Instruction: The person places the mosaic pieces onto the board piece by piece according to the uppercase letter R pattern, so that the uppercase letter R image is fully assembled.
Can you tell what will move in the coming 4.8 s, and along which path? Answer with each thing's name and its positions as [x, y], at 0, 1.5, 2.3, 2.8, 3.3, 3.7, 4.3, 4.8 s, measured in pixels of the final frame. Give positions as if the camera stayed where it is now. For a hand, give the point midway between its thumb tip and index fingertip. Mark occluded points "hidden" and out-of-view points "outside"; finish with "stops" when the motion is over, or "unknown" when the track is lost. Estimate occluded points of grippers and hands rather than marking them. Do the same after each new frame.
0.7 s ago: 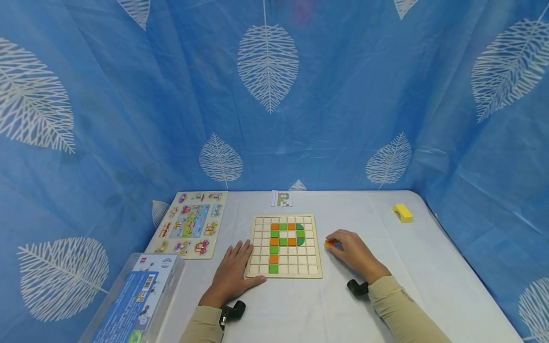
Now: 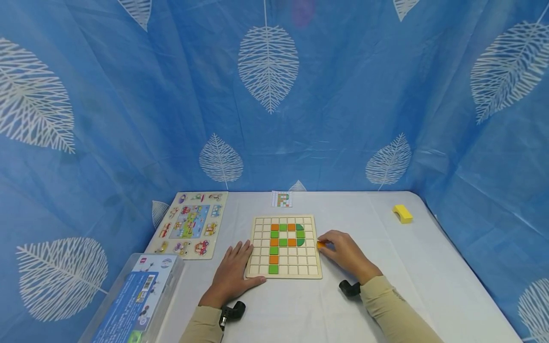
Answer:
orange square mosaic tile: [322, 245] [299, 249] [290, 252] [283, 252] stops
right hand: [320, 246] [297, 252] [288, 254] [283, 254] [282, 254] [284, 253] [304, 246] [316, 245]

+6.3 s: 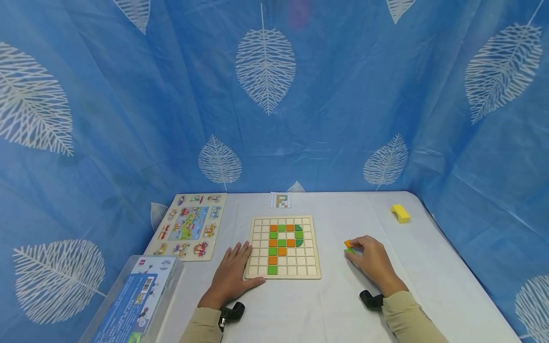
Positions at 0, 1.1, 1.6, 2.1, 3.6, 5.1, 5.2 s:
green square mosaic tile: [349, 252] [348, 252] [339, 252] [322, 253] [292, 260] stops
right hand: [351, 250] [351, 253] [342, 252] [324, 253] [291, 262] [328, 245] [332, 244]

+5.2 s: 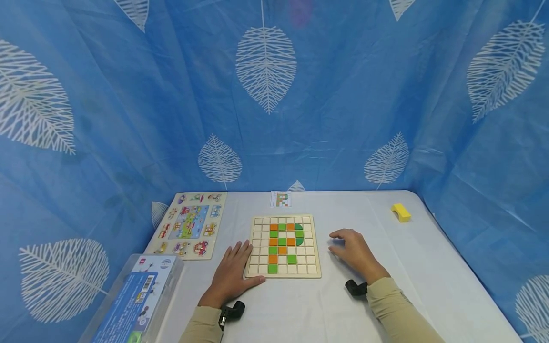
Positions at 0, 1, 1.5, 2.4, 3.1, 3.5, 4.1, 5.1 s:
orange square mosaic tile: hidden [349, 242] [349, 242] [349, 242] [332, 248] [319, 253] [303, 269] [302, 269]
right hand: [332, 243] [346, 240] [347, 242] [348, 243] [331, 250] [318, 256] [302, 270] [303, 271]

